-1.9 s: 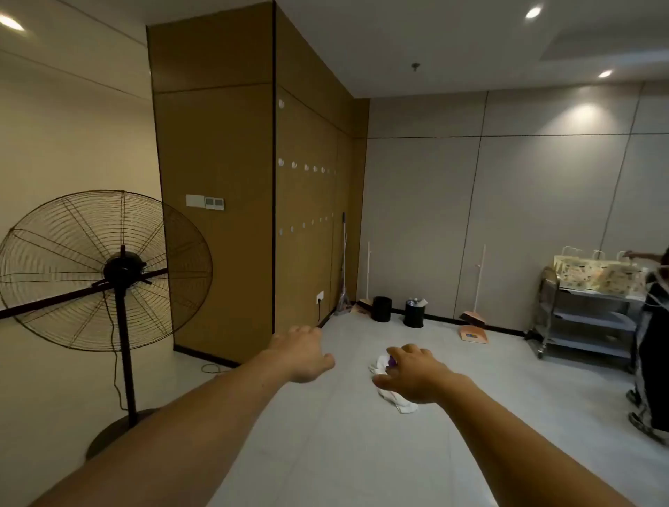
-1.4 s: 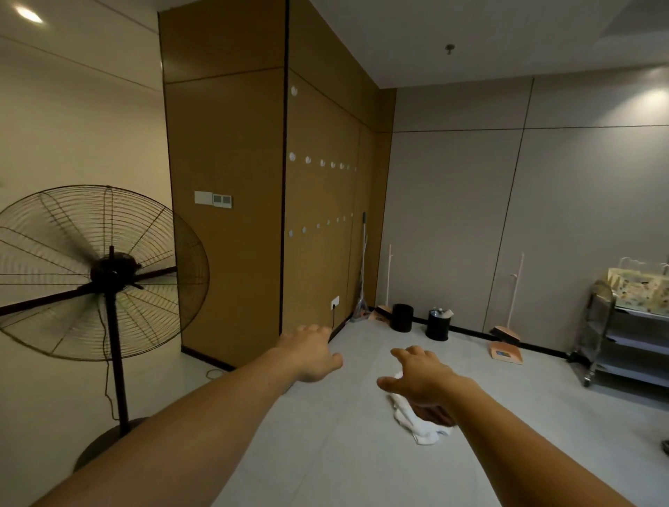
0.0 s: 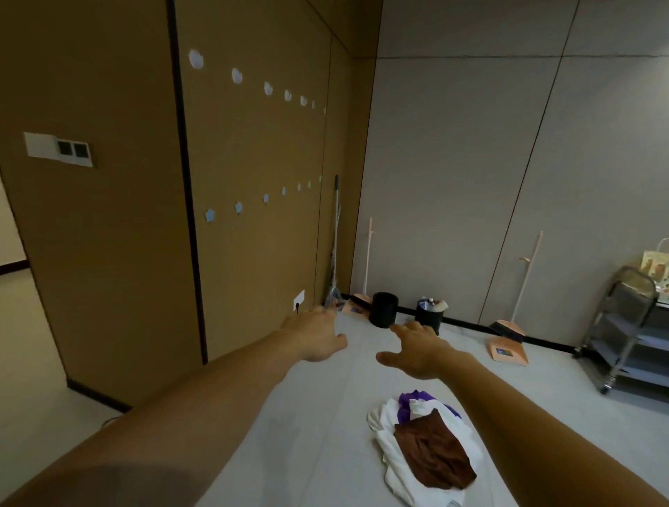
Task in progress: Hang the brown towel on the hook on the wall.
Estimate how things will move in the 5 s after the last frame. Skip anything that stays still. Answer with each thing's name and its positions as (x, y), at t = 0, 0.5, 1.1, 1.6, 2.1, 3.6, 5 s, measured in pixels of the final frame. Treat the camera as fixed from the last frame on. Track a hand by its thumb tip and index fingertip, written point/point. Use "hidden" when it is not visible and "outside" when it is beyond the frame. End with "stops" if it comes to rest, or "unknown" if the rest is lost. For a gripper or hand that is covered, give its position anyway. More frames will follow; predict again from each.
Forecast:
brown towel: (434, 453) (434, 453) (434, 453) (434, 453) (426, 455) (402, 287) (289, 265)
left hand: (347, 334)/(332, 318) (360, 291)/(352, 282) (398, 284)/(393, 275) (415, 318)/(412, 318) (408, 390)/(405, 390) (407, 246)/(409, 251) (280, 230)/(277, 233)
right hand: (375, 356)/(391, 323) (372, 304)/(386, 290) (409, 295)/(419, 288) (423, 324)/(433, 328) (422, 402)/(424, 406) (413, 264)/(415, 266) (308, 221)/(306, 227)

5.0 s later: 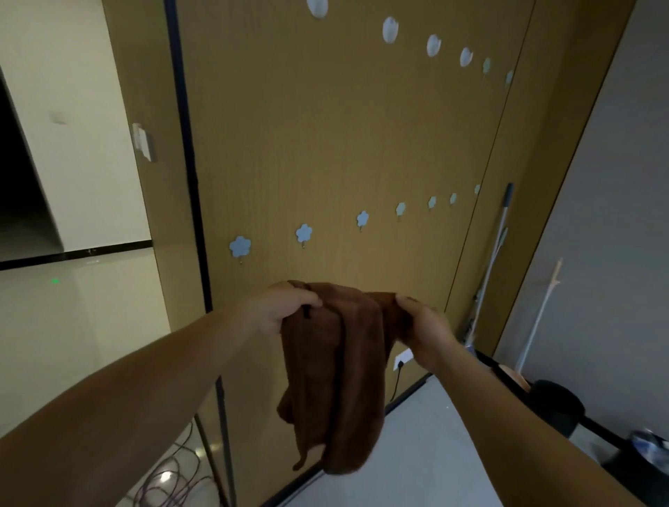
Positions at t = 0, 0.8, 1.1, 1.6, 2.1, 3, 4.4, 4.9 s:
brown towel: (337, 371) (387, 337) (376, 350) (359, 350) (370, 331) (338, 316) (313, 296) (306, 301)
left hand: (324, 306)/(323, 307) (299, 275)/(301, 285) (300, 267)/(309, 276) (281, 273)/(279, 276) (269, 270)/(279, 263) (265, 251)/(274, 248) (299, 265)/(297, 270) (280, 296)/(274, 287)
right hand: (393, 298)/(389, 304) (466, 266)/(466, 279) (452, 288)/(448, 301) (435, 300)/(442, 301) (431, 259)/(435, 272) (380, 253)/(373, 244) (310, 252)/(317, 254) (322, 270)/(322, 267)

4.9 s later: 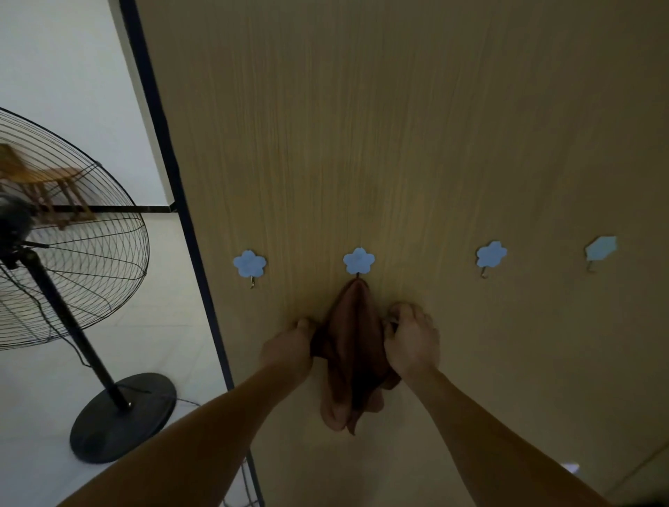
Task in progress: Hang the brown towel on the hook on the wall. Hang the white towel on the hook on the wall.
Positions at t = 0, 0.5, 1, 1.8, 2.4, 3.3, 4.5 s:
brown towel: (355, 353) (359, 348) (358, 343) (360, 341) (357, 356) (356, 350) (353, 370)
left hand: (308, 339)/(309, 322) (352, 336)/(347, 295) (367, 342)/(343, 318) (370, 362)/(347, 329) (338, 354)/(323, 328) (327, 370)/(313, 343) outside
right hand: (388, 320)/(392, 312) (354, 346)/(362, 299) (366, 370)/(371, 332) (359, 334)/(376, 306) (372, 352)/(378, 323) (358, 363)/(385, 325) outside

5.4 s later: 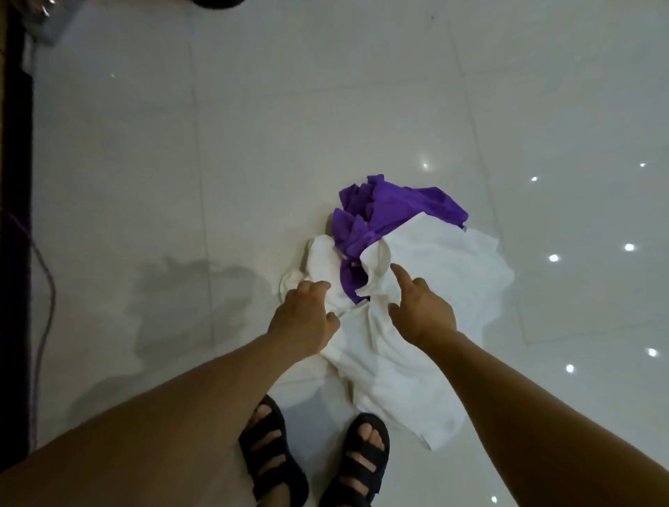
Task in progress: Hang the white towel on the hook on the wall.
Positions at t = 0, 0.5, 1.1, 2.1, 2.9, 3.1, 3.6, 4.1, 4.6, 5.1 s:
left hand: (334, 311)/(326, 281) (367, 320)/(352, 255) unknown
right hand: (391, 301)/(395, 263) (383, 274)/(388, 268) unknown

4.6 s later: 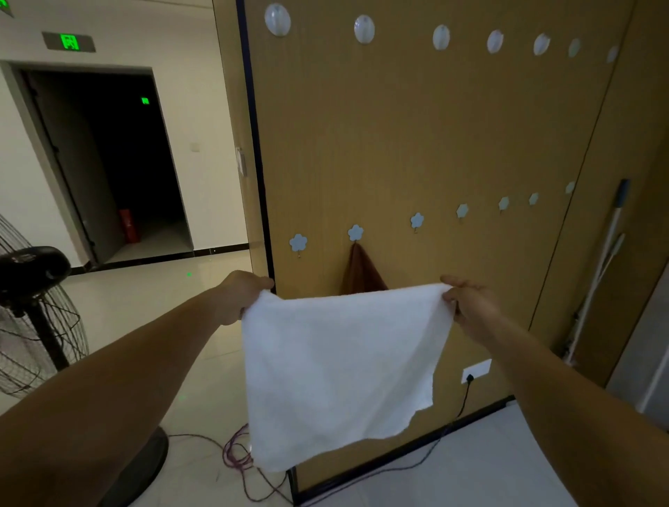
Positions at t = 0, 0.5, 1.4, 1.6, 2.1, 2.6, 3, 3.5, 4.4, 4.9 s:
white towel: (340, 368) (353, 365) (361, 347) (353, 362) (311, 319) (303, 292) (308, 304) (307, 312) (309, 301) (312, 299)
left hand: (272, 287)/(266, 291) (276, 280)/(278, 279) (280, 262)/(286, 254) (302, 266)/(299, 271) (287, 259)/(285, 272) (276, 247)/(275, 258) (293, 271)/(293, 280) (273, 306)/(270, 296) (297, 267)/(294, 261) (287, 255)/(284, 259)
right hand: (446, 299)/(439, 282) (467, 293)/(449, 289) (401, 261)/(388, 256) (362, 291)/(365, 286) (326, 258)/(331, 263) (312, 243)/(315, 246) (305, 259)/(315, 266) (319, 278)/(318, 273) (307, 253)/(307, 249) (307, 252)/(305, 252)

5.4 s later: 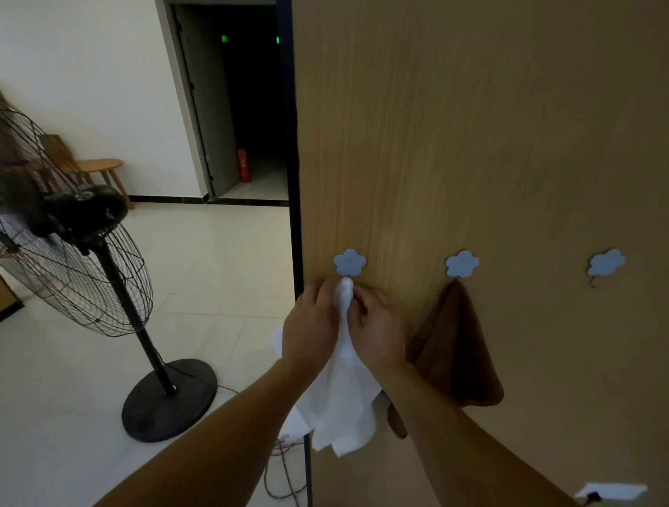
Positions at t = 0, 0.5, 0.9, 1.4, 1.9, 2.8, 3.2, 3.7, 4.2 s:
white towel: (340, 382) (350, 389) (354, 385) (352, 381) (353, 382) (346, 382) (362, 351) (362, 351) hidden
left hand: (342, 302)/(334, 290) (351, 312)/(344, 293) (335, 323)/(349, 313) (353, 305)/(345, 276) (341, 311)/(334, 297) (334, 396)/(311, 335) outside/(416, 457) unknown
right hand: (349, 293)/(346, 290) (346, 314)/(353, 285) (362, 321)/(356, 306) (346, 323)/(354, 320) (357, 320)/(367, 309) (369, 372)/(405, 345) outside unknown

